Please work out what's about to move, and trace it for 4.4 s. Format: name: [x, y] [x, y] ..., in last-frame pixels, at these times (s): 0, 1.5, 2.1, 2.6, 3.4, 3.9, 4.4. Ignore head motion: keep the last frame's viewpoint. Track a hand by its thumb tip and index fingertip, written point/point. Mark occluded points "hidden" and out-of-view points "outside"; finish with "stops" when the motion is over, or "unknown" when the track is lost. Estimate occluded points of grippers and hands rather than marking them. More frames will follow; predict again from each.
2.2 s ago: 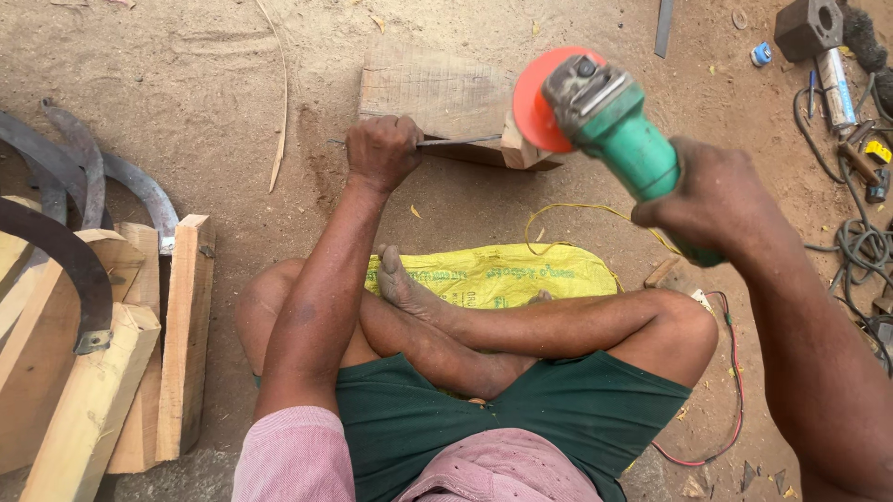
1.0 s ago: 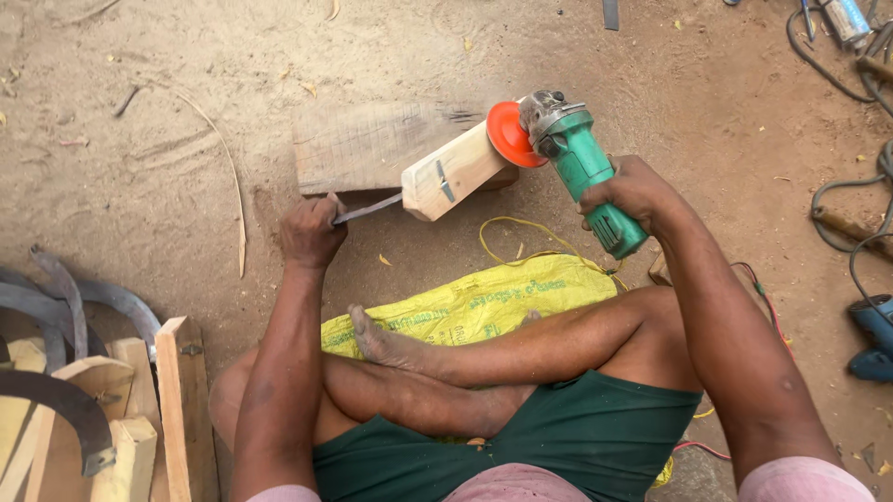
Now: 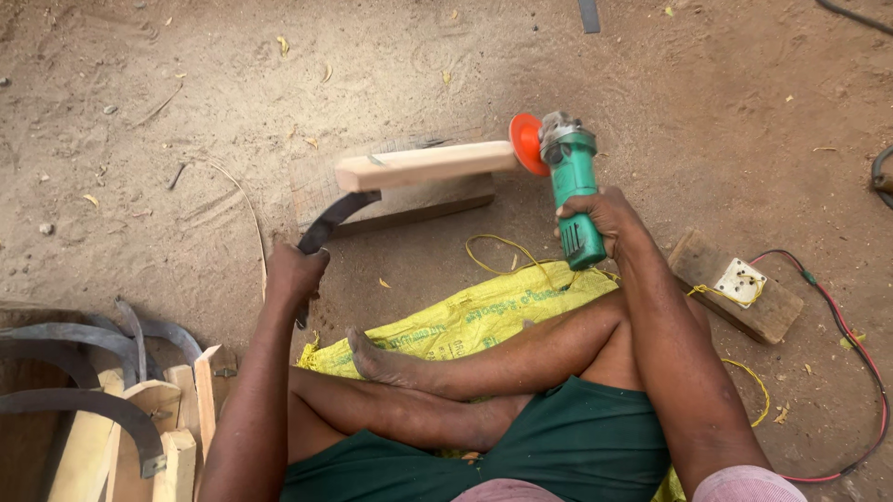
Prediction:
green angle grinder with orange disc: [571, 174] [498, 179] [512, 124] [414, 151] [555, 158] hidden hidden
curved-blade cutter on pale pinkish wooden base: [412, 167] [395, 180] [399, 178] [391, 194] [347, 216] outside outside
left hand: [327, 249]/[312, 264] [169, 243]/[222, 264] [186, 240]/[229, 261] [201, 240]/[239, 260] [79, 292]/[174, 291] outside outside
right hand: [563, 212]/[567, 197] [511, 233]/[523, 201] [507, 181]/[530, 155] [440, 202]/[452, 170] [539, 202]/[537, 187] [347, 310]/[316, 325] [253, 395]/[223, 440]

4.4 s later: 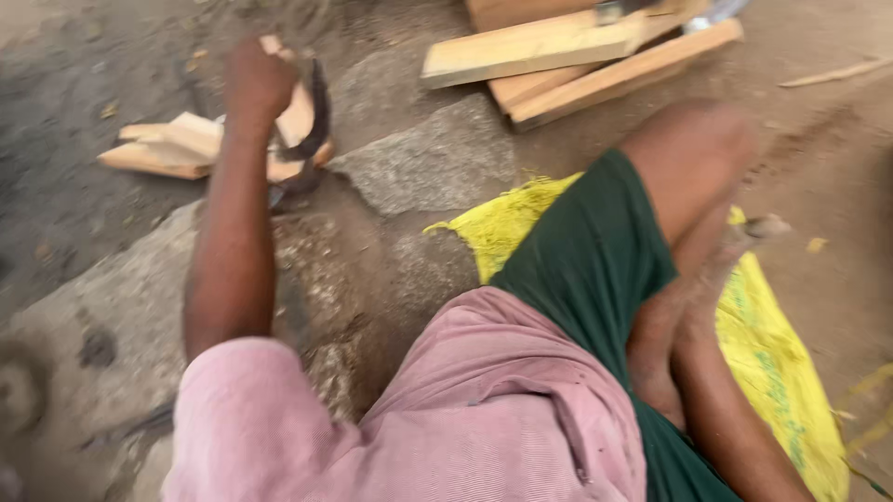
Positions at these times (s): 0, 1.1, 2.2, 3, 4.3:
curved-blade cutter on yellowish wooden base: [544, 45] hidden outside outside outside
right hand: [725, 206]/[638, 162] outside outside outside outside

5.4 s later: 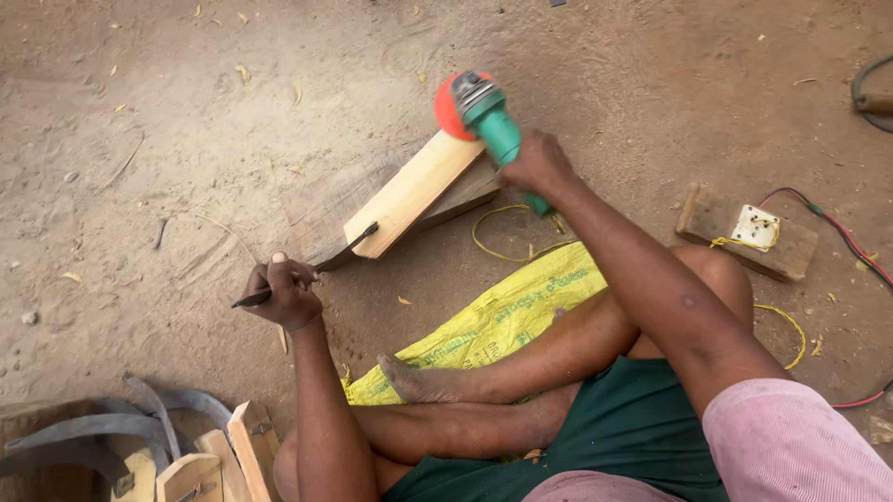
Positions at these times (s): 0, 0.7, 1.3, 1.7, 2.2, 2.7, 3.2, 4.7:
green angle grinder with orange disc: [494, 130] [473, 190] [497, 146] [446, 257] [447, 201] [544, 113] [428, 182] [509, 153]
curved-blade cutter on yellowish wooden base: [412, 192] [411, 182] [401, 181] [404, 175] [408, 177] [418, 172] [409, 176] [411, 199]
left hand: [277, 256]/[285, 285] [277, 249]/[287, 279] [277, 253]/[292, 276] [282, 244]/[297, 273] [280, 248]/[296, 275] [280, 253]/[289, 282] [279, 257]/[289, 287] [395, 290]/[405, 307]
right hand: [499, 176]/[516, 154] [505, 240]/[516, 207] [521, 198]/[533, 161] [490, 299]/[484, 260] [475, 249]/[486, 211] [546, 173]/[563, 138] [463, 226]/[472, 194] [528, 207]/[538, 168]

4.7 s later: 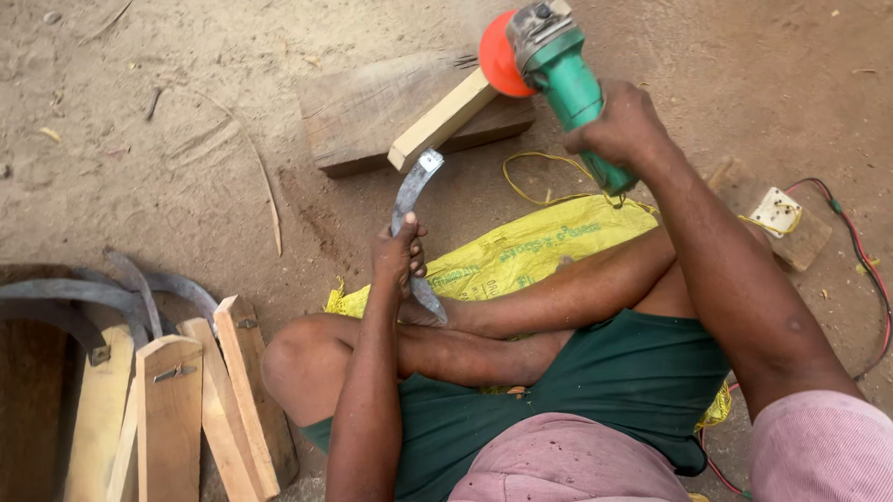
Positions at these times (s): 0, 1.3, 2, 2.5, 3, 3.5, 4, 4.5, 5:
green angle grinder with orange disc: [562, 84] [488, 131] [628, 13] [481, 103] [519, 91] [601, 43] [634, 87] [618, 62] [503, 134]
curved-blade cutter on yellowish wooden base: [444, 120] [480, 84] [467, 106] [467, 88] [454, 110] [472, 98] [484, 91] [450, 87] [464, 80]
left hand: [412, 213]/[418, 233] [420, 216]/[426, 236] [412, 229]/[417, 248] [415, 218]/[424, 234] [401, 219]/[409, 230] [397, 223]/[406, 233] [293, 224]/[295, 189] [215, 165]/[246, 152] [242, 150]/[274, 152]
right hand: [570, 146]/[588, 107] [525, 189]/[537, 151] [625, 91]/[652, 58] [519, 161]/[521, 122] [548, 155]/[555, 112] [598, 89]/[610, 60] [617, 129]/[621, 113] [609, 129]/[625, 98] [544, 200]/[543, 152]

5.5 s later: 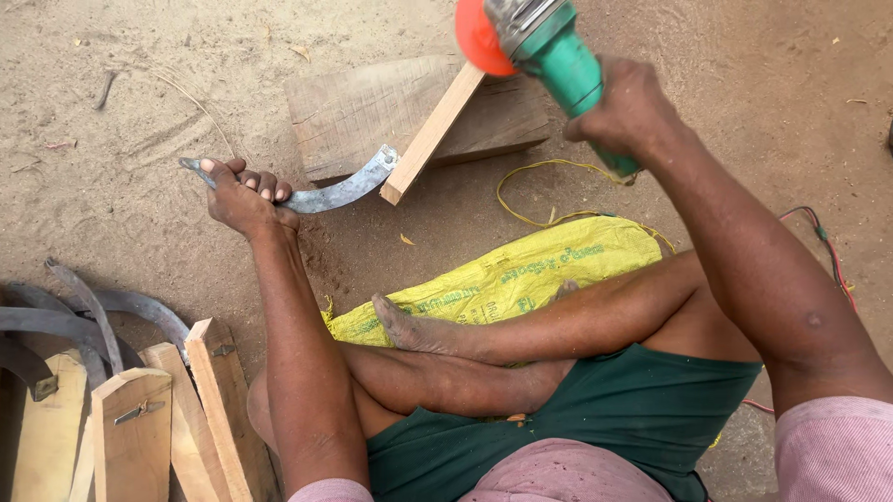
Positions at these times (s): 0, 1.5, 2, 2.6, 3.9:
green angle grinder with orange disc: [558, 63] [634, 44] [600, 115] [635, 107] [540, 167]
curved-blade cutter on yellowish wooden base: [435, 128] [462, 107] [395, 81] [372, 72] [438, 142]
left hand: [198, 163]/[234, 168] [202, 172]/[240, 175] [280, 194]/[255, 184] [317, 180]/[310, 199] [350, 210]/[343, 225]
right hand: [571, 137]/[594, 83] [624, 90]/[644, 53] [591, 171]/[593, 153] [614, 158]/[618, 140] [559, 223]/[564, 190]

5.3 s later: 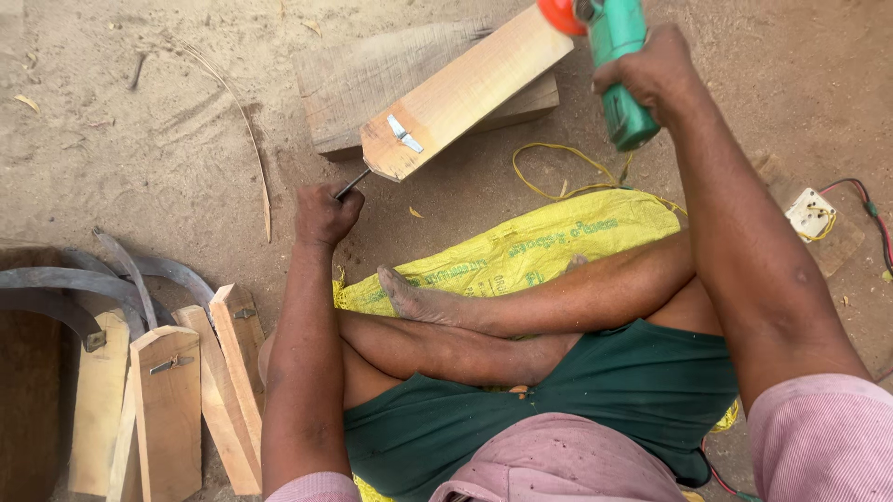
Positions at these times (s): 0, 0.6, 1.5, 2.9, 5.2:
green angle grinder with orange disc: [617, 42] [536, 147] [480, 142] [600, 109] hidden
curved-blade cutter on yellowish wooden base: [460, 95] [438, 92] [468, 107] [444, 87] hidden
left hand: [351, 192]/[351, 204] [349, 185]/[343, 189] [370, 202]/[361, 210] [352, 183]/[349, 200] unknown
right hand: [594, 94]/[619, 59] [552, 205]/[559, 168] [536, 205]/[527, 161] [587, 168]/[593, 144] [342, 276]/[314, 296]

